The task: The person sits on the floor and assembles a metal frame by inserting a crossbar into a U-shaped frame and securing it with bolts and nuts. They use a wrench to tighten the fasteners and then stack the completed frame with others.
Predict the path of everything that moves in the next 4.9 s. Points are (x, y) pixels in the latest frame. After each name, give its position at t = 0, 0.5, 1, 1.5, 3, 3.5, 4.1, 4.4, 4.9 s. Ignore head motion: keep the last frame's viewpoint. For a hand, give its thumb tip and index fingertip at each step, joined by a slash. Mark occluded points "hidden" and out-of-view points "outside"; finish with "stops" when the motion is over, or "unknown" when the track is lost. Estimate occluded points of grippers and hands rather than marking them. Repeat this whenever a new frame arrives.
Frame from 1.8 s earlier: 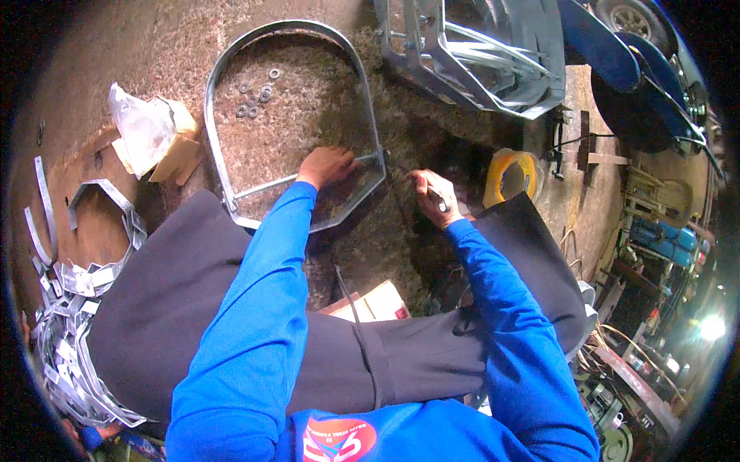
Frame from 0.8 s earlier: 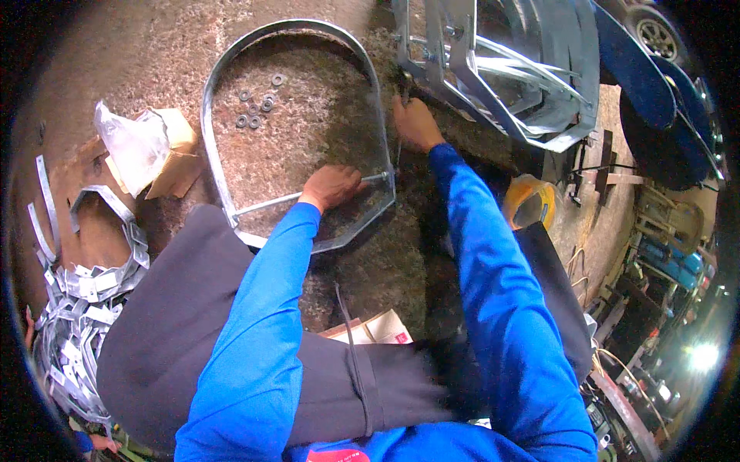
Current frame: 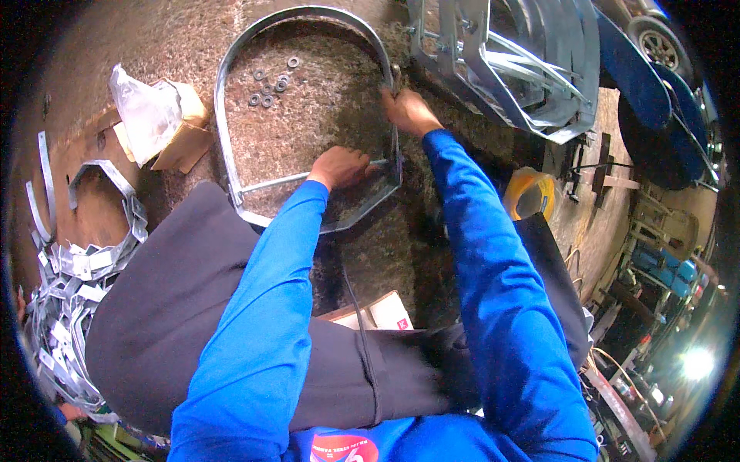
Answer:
steel wrench with socket end: (394, 113) (429, 200) (265, 175) (259, 195) (248, 134) (238, 135) (233, 191) (234, 136) (243, 165)
U-shaped metal frame with crossbar: (308, 121) (308, 121) (299, 129) (298, 128) (293, 129) (293, 132) (293, 131) (297, 130) (303, 130)
left hand: (369, 169)/(358, 164) (372, 162)/(362, 153) (303, 199)/(282, 173) (304, 202)/(282, 173) (300, 198)/(288, 176) (299, 195)/(287, 173) (296, 199)/(281, 177) (300, 194)/(287, 172) (306, 198)/(299, 177)
right hand: (384, 90)/(393, 109) (420, 178)/(415, 181) (253, 178)/(253, 168) (241, 189)/(253, 194) (239, 109)/(247, 122) (223, 115)/(240, 125) (216, 182)/(231, 182) (212, 122)/(231, 130) (237, 167)/(242, 166)

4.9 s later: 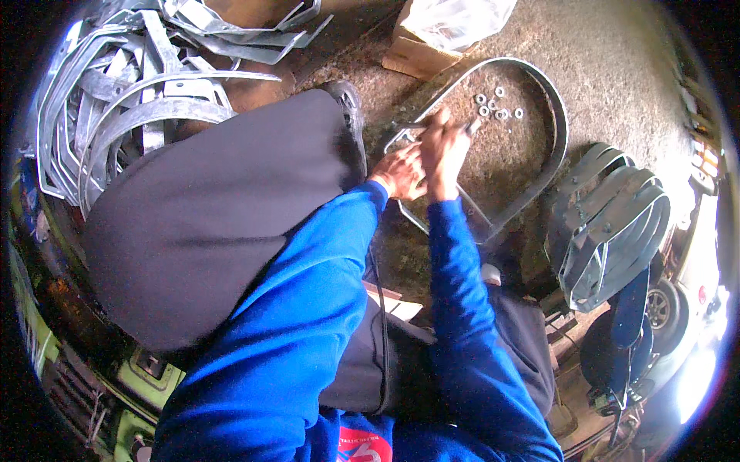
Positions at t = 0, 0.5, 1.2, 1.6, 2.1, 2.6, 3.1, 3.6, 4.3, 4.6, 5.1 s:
steel wrench with socket end: (442, 127) (448, 98) (429, 136) (534, 150) (517, 270) (530, 245) (531, 213) (527, 213) (522, 254) (528, 227) (544, 225)
left hand: (425, 185)/(432, 166) (430, 180)/(442, 160) (419, 181)/(418, 154) (433, 180)/(442, 158) (473, 212)/(474, 200) stops
right hand: (438, 123)/(438, 126) (454, 77)/(447, 92) (432, 116)/(422, 130) (551, 148)/(527, 150) (526, 262)/(510, 260) (538, 246)/(518, 248) (541, 206)/(527, 208) (547, 199)/(534, 203) (527, 242)/(523, 242) (537, 217)/(523, 219) (552, 217)/(536, 217)

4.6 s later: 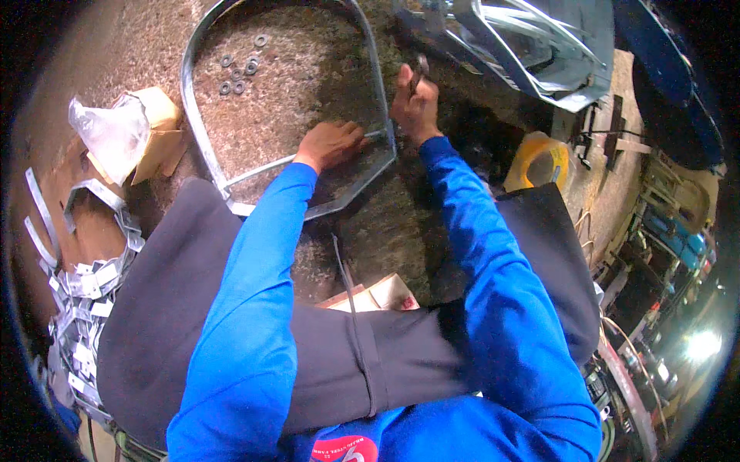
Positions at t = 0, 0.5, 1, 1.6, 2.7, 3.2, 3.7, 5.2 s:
steel wrench with socket end: (412, 89) (429, 61) (384, 73) (413, 182) (425, 131) (455, 112) (443, 120) (218, 165)
left hand: (365, 143)/(355, 134) (366, 140)/(355, 133) (368, 139)/(357, 132) (363, 138)/(355, 131) (366, 136)/(359, 129) (364, 138)/(356, 130) (366, 139)/(359, 131) (297, 186)/(272, 162)
right hand: (401, 71)/(400, 88) (420, 47)/(416, 65) (366, 51)/(379, 67) (406, 153)/(398, 153) (420, 110)/(414, 123) (443, 99)/(442, 105) (422, 98)/(424, 105) (206, 150)/(222, 157)

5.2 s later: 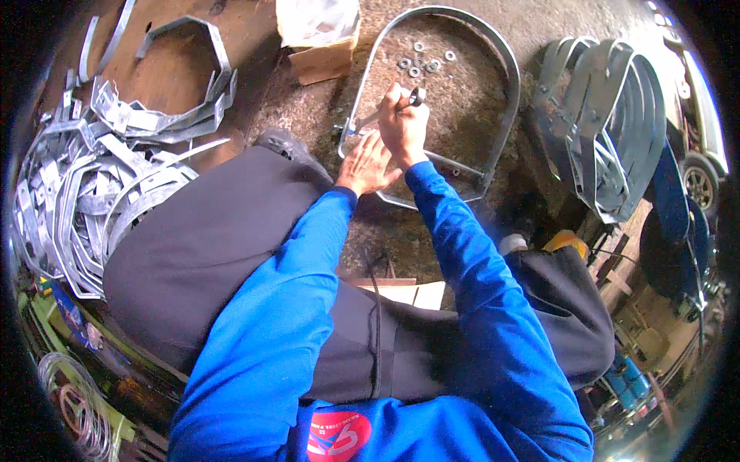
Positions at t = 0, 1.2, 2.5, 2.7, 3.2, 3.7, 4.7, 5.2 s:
steel wrench with socket end: (387, 110) (381, 99) (371, 151) (375, 149) (391, 102) (364, 81) (346, 106) (339, 167)
right hand: (392, 91)/(392, 107) (394, 64)/(390, 78) (363, 133)/(363, 137) (367, 131)/(366, 137) (401, 74)/(399, 90) (356, 53)/(363, 66) (345, 81)/(340, 91) (331, 181)/(332, 179)

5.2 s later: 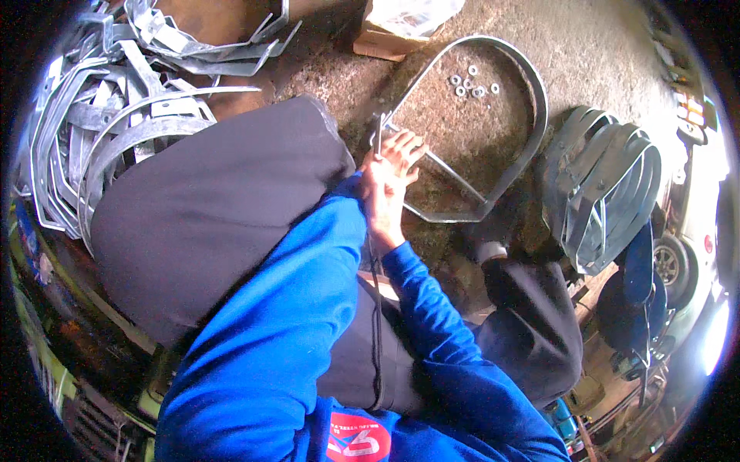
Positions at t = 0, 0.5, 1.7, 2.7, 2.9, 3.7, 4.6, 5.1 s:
steel wrench with socket end: (378, 156) (411, 141) (387, 151) (537, 181) (525, 162) (519, 177) (548, 225) (535, 233)
left hand: (417, 169)/(427, 147) (415, 169)/(418, 149) (415, 169)/(423, 144) (452, 183)/(449, 169) (450, 180)/(454, 173) (446, 176)/(451, 174) (454, 185)/(450, 173) (455, 184)/(449, 173)
right hand: (367, 167)/(365, 165) (461, 129)/(430, 143) (408, 125)/(408, 125) (559, 164)/(548, 160) (541, 146)/(533, 142) (542, 151)/(531, 153) (574, 206)/(556, 219) (556, 227)/(539, 239)

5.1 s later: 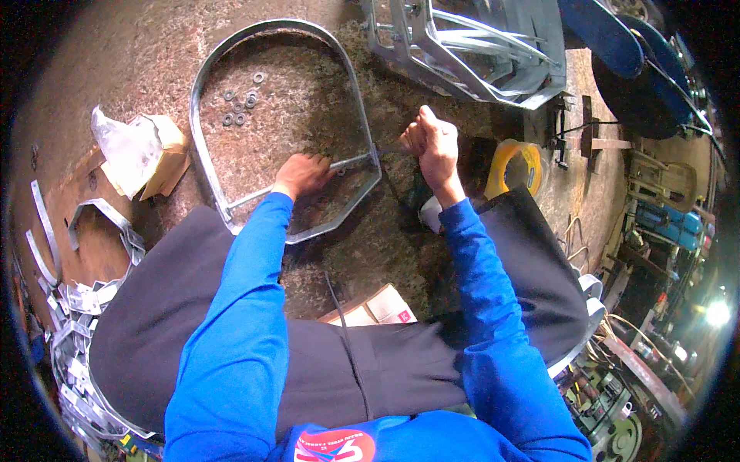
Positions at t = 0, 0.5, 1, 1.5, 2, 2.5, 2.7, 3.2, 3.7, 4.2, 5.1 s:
steel wrench with socket end: (407, 141) (410, 105) (363, 89) (415, 123) (415, 141) (405, 116) (406, 111) (374, 88) (237, 129) (206, 200) (215, 153)
left hand: (331, 171)/(320, 167) (331, 172)/(320, 167) (329, 179)/(321, 176) (331, 173)/(320, 168) (330, 171)/(319, 167) (327, 173)/(321, 169) (329, 172)/(323, 169) (330, 177)/(322, 173) (313, 178)/(302, 176) (307, 181)/(302, 170) (302, 188)/(299, 193)
right hand: (422, 106)/(422, 139) (426, 64)/(408, 87) (347, 46)/(351, 53) (439, 90)/(425, 110) (451, 120)/(432, 135) (428, 85)/(406, 108) (421, 76)/(409, 95) (355, 61)/(357, 54) (230, 66)/(237, 92) (206, 169)/(214, 185) (197, 105)/(199, 121)

